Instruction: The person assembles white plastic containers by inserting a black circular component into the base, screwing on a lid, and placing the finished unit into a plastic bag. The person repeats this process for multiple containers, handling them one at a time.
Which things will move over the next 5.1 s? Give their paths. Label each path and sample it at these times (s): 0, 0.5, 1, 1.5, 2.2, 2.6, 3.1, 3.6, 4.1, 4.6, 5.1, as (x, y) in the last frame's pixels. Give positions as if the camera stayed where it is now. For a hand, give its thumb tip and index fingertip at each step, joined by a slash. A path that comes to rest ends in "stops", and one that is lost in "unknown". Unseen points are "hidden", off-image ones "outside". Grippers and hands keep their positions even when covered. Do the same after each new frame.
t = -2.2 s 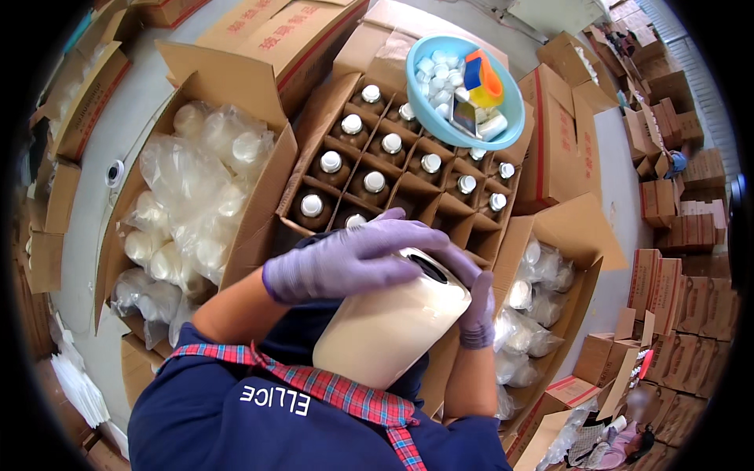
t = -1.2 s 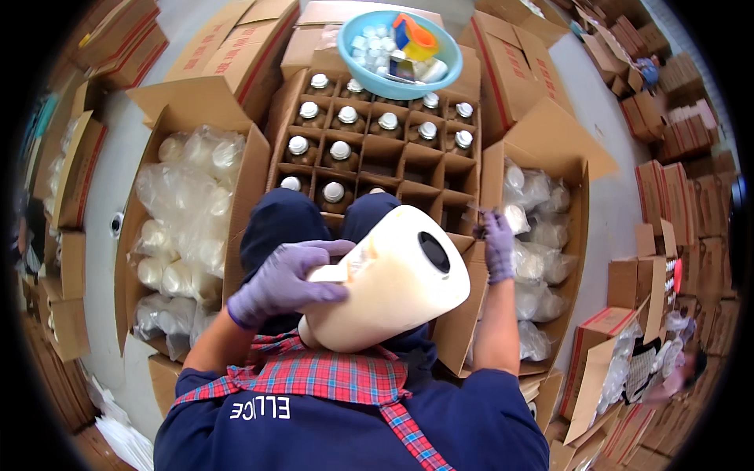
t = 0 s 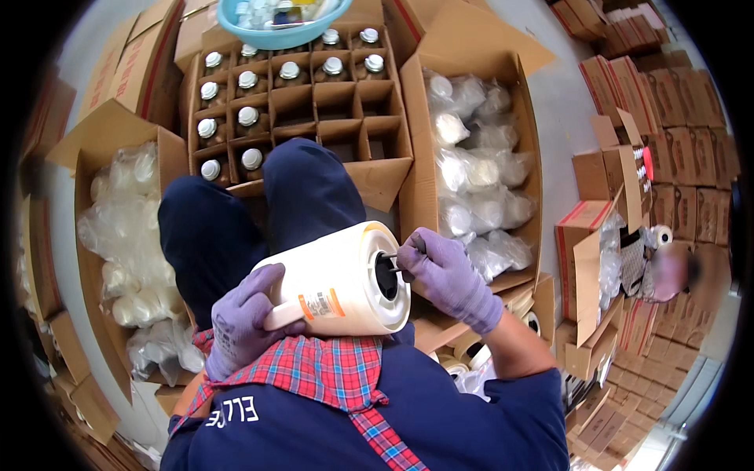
cream thermos flask: (330, 283) (312, 299) (324, 301) (258, 226) (294, 187) (272, 223) (264, 231) stops
two-pronged metal key tool: (395, 263) (367, 314) (365, 293) hidden hidden hidden hidden hidden hidden hidden (389, 166)
clear plastic bag: hidden hidden hidden hidden hidden hidden hidden hidden (246, 56) (256, 48) (243, 131)
left hand: (306, 329)/(261, 315) (272, 272)/(306, 245) (282, 321)/(273, 287) (225, 263)/(223, 258) (273, 229)/(254, 211) (270, 265)/(244, 233) (156, 311)/(143, 313) (87, 282)/(91, 280) (192, 131)/(175, 79) (190, 67)/(177, 35) (194, 167)/(200, 152)
right hand: (402, 256)/(408, 262) (407, 328)/(392, 315) (379, 304)/(386, 288) (467, 179)/(465, 166) (385, 209)/(406, 115) (279, 132)/(274, 112) (400, 107)/(402, 94) (273, 208)/(268, 137) outside (270, 58)/(281, 39) (300, 127)/(294, 121)

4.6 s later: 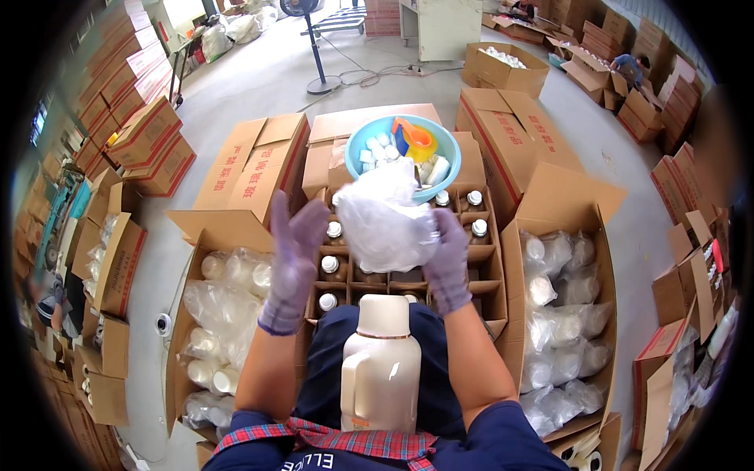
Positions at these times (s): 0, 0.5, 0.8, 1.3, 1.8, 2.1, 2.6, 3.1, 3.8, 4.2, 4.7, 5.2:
cream thermos flask: (382, 367) (382, 367) (382, 367) (382, 367) (469, 370) (595, 315) (556, 312) (560, 287) stops
clear plastic bag: (386, 221) (369, 288) (373, 340) (369, 377) (470, 370) (594, 309) (553, 315) (555, 294) (555, 294) (555, 294) (555, 294) hidden
clear plastic bag: hidden hidden hidden hidden hidden hidden hidden (576, 295) (562, 310) (547, 376) stops
grey thermos shell with handle: hidden hidden hidden hidden hidden hidden hidden hidden hidden hidden (582, 317) (578, 243)
left hand: (340, 238)/(324, 197) (322, 306)/(329, 295) (332, 389)/(333, 378) (317, 417)/(307, 387) (363, 422)/(364, 397) (416, 369)/(428, 352) (435, 359)/(448, 348) (445, 346)/(454, 342) (445, 350)/(453, 346) (458, 355)/(467, 348) (446, 353)/(450, 346) (441, 357)/(446, 317)
right hand: (398, 234)/(407, 218) (416, 294)/(410, 286) (422, 368)/(423, 347) (435, 403)/(413, 386) (532, 352)/(526, 332) (624, 319)/(632, 304) (567, 273)/(567, 276) (561, 267)/(561, 267) (563, 322)/(561, 324) (578, 273)/(577, 272) (577, 299)/(581, 301) (597, 302)/(622, 252)

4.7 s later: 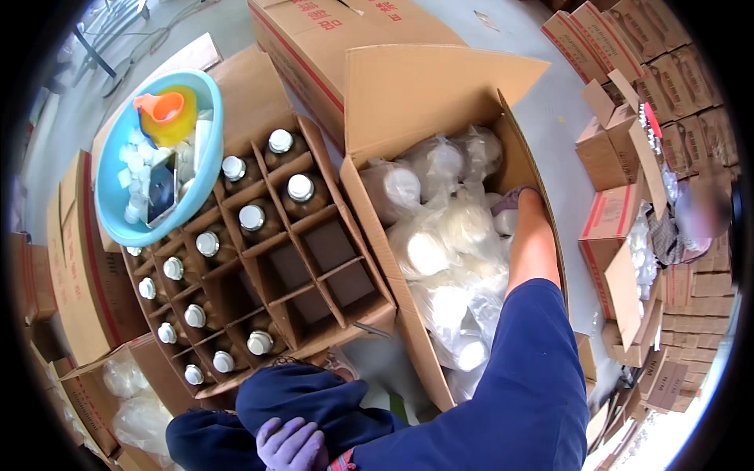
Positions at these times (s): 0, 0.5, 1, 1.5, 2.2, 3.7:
grey thermos shell with handle: (507, 220) (489, 197) (262, 470) (247, 459) (253, 464) outside
silver glass vacuum liner: (197, 316) (197, 316) (197, 316) (210, 298) (174, 433) hidden
left hand: (321, 442)/(321, 433) (318, 448)/(287, 425) (185, 460)/(204, 467) (166, 427)/(168, 409) (179, 451)/(158, 401) outside
right hand: (495, 206)/(501, 203) (544, 326)/(596, 229) outside (214, 311)/(204, 295) (164, 429)/(143, 386) unknown

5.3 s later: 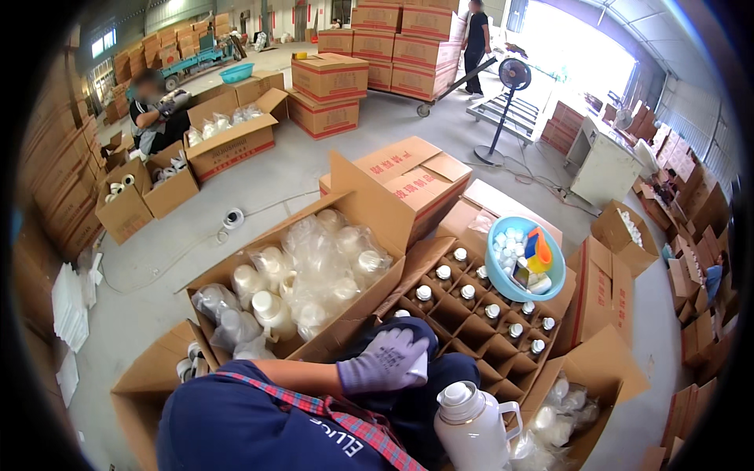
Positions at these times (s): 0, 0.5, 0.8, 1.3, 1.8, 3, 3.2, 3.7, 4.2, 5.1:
grey thermos shell with handle: hidden (452, 436) (457, 433) (468, 397) (426, 379) (423, 385) (410, 376) (433, 383) stops
grey thermos cup lid: (416, 365) (412, 386) (403, 378) (396, 383) (383, 428) (376, 438) (370, 431) (388, 434) stops
grey round base with black centre: hidden hidden hidden hidden hidden hidden hidden hidden (208, 394) (492, 311)
left hand: (420, 378)/(424, 345) (423, 388)/(413, 364) (417, 365)/(426, 361) (394, 407)/(411, 380) (450, 346)/(456, 326) (428, 317)/(439, 314) (410, 298)/(419, 292) (299, 300)/(295, 293) (236, 417)/(212, 390) (481, 338)/(479, 278)

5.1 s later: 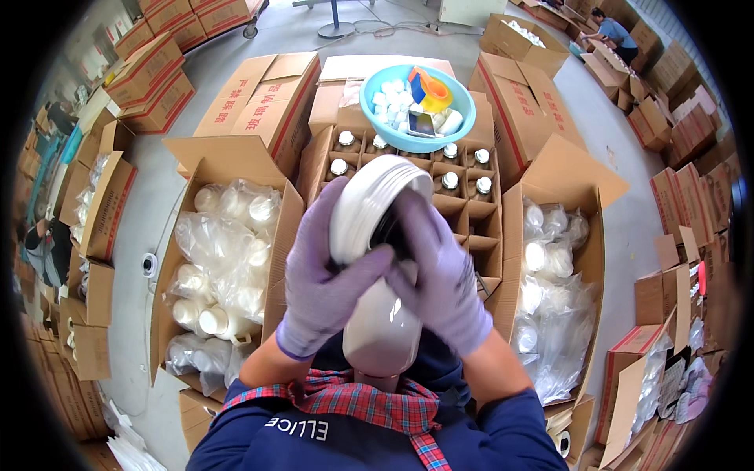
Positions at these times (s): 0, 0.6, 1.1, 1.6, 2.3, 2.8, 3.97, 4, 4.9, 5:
two-pronged metal key tool: (481, 278) (481, 278) (481, 278) (481, 278) (481, 278) (481, 278) (481, 278) (481, 278) (441, 410) (434, 406)
grey thermos shell with handle: (382, 330) (382, 330) (382, 330) (382, 330) (380, 300) (377, 298) (376, 378) (383, 375) (390, 387) (391, 387)
grey round base with black centre: (377, 210) (366, 186) (380, 175) (384, 235) (385, 233) (385, 235) (401, 360) (408, 360) (435, 407) (435, 407)
left hand: (383, 254)/(336, 179) (374, 223)/(331, 166) (385, 222)/(354, 163) (355, 253)/(375, 228) (339, 217)/(346, 197) (347, 218)/(362, 206) (362, 312)/(367, 315) (352, 318)/(354, 322) (442, 347)/(421, 346) (448, 346)/(428, 347)
right hand: (389, 254)/(401, 196) (390, 212)/(415, 151) (380, 187)/(387, 167) (417, 246)/(400, 226) (440, 242)/(422, 210) (420, 256)/(427, 207) (428, 414)/(407, 365) (437, 412)/(420, 361) (470, 419)/(462, 423) (465, 415)/(458, 417)

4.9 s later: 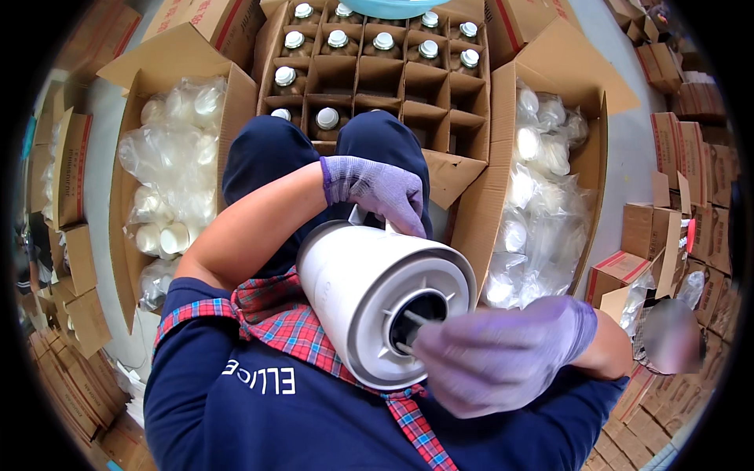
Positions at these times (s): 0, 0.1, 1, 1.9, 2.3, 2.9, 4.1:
two-pronged metal key tool: (415, 332) (405, 326) (397, 321) hidden hidden hidden hidden
grey thermos shell with handle: (359, 288) (361, 289) (363, 286) (325, 188) (330, 181) (358, 173) (333, 206)
grey thermos cup lid: hidden hidden hidden (326, 275) (329, 276) (353, 87) (323, 105)
grey round base with black centre: (410, 318) (411, 318) (413, 309) (330, 121) (331, 107) hidden hidden
left hand: (419, 241)/(393, 239) (426, 240)/(401, 239) (387, 224)/(390, 227) (280, 201)/(287, 201) (261, 259)/(283, 219) (239, 168)/(252, 188) (171, 224)/(149, 238)
right hand: (451, 350)/(440, 357) (446, 344)/(436, 349) (440, 349)/(422, 346) (675, 213)/(674, 198) (468, 146)/(476, 145) (458, 149)/(477, 142) (511, 119)/(513, 109)

